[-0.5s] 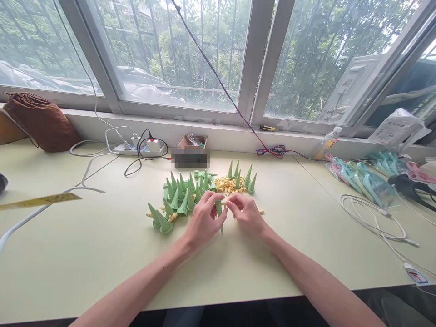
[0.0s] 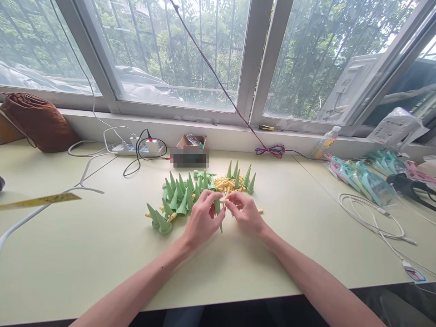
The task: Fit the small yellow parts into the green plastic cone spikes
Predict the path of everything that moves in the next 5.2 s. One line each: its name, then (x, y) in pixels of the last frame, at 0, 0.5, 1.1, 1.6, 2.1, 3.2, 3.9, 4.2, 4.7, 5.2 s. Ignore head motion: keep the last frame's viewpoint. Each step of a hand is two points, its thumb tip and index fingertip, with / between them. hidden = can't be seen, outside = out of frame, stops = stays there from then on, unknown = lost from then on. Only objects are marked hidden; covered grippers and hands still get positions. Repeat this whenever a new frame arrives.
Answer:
green plastic cone spike: (218, 210) (218, 211) (220, 212) (224, 205) (221, 203) (216, 208) (212, 205) stops
small yellow plastic part: (223, 200) (224, 202) (225, 200) (229, 202) (226, 204) (216, 205) stops
left hand: (223, 207)/(225, 200) (224, 208)/(226, 202) (225, 205)/(227, 200) (226, 208)/(230, 206) (223, 208)/(224, 205) (231, 227)/(233, 236) (230, 217)/(232, 213) (226, 214)/(227, 214) (231, 219)/(228, 228) (232, 222)/(224, 235)
right hand: (226, 202)/(225, 204) (226, 201)/(226, 208) (228, 198)/(230, 207) (232, 193)/(235, 206) (226, 202)/(227, 206) (223, 204)/(216, 205) (230, 194)/(226, 202) (230, 195)/(226, 204) stops

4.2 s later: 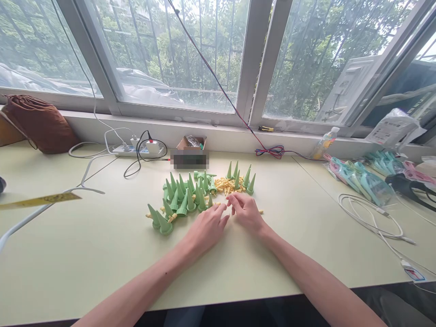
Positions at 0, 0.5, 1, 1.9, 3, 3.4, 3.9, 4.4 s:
green plastic cone spike: hidden hidden hidden (209, 173) (233, 171) (232, 196) (233, 204) (230, 211)
left hand: (226, 214)/(227, 215) (231, 219)/(228, 228) (232, 223)/(224, 235) (232, 225)/(236, 230) (220, 219)/(235, 218) (228, 214)/(232, 210) (228, 213)/(231, 204) (229, 219)/(233, 208)
right hand: (230, 195)/(226, 204) (230, 195)/(227, 204) (230, 196)/(229, 204) (214, 176)/(208, 176) (247, 182)/(243, 184) (247, 188)/(245, 192) (245, 193)/(242, 192) (241, 198)/(237, 195)

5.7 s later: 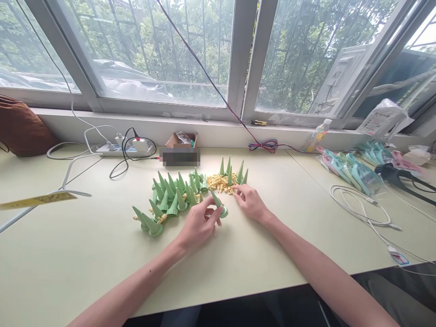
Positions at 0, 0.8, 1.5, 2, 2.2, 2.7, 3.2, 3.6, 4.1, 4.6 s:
green plastic cone spike: (219, 204) (220, 207) (218, 204) (213, 201) (211, 199) (210, 199) (211, 201) (212, 202) stops
small yellow plastic part: hidden hidden (231, 199) (227, 191) (226, 194) (225, 199) (225, 200) (224, 201) stops
left hand: (225, 208)/(224, 209) (226, 209)/(226, 209) (223, 206)/(223, 206) (216, 204)/(217, 203) (214, 203)/(214, 201) (214, 203)/(213, 201) (215, 204)/(213, 201) (215, 205)/(215, 202) (215, 206)/(215, 203) (216, 207)/(217, 206)
right hand: (235, 194)/(231, 190) (236, 195)/(231, 190) (233, 197)/(236, 199) (231, 194)/(231, 197) (229, 196)/(229, 198) (228, 200)/(225, 201) (227, 201)/(223, 203) (227, 202)/(224, 202) (226, 202)/(224, 203) (225, 202)/(226, 207)

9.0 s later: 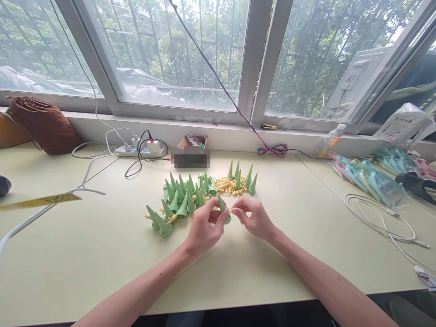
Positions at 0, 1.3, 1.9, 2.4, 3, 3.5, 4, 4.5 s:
right hand: (232, 209)/(234, 215) (232, 209)/(227, 209) (232, 206)/(236, 218) (233, 206)/(234, 216) (231, 207)/(233, 212) (229, 209)/(230, 207) (229, 209)/(234, 214) (231, 205)/(235, 214)

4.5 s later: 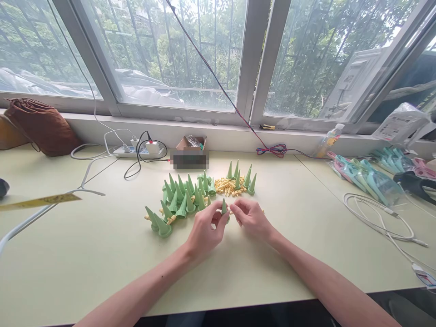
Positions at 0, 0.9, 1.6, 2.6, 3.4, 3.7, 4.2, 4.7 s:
right hand: (230, 205)/(235, 215) (230, 207)/(229, 210) (229, 208)/(232, 219) (229, 207)/(235, 221) (228, 212)/(228, 215) (228, 212)/(230, 217) (230, 210)/(241, 220) (230, 208)/(244, 221)

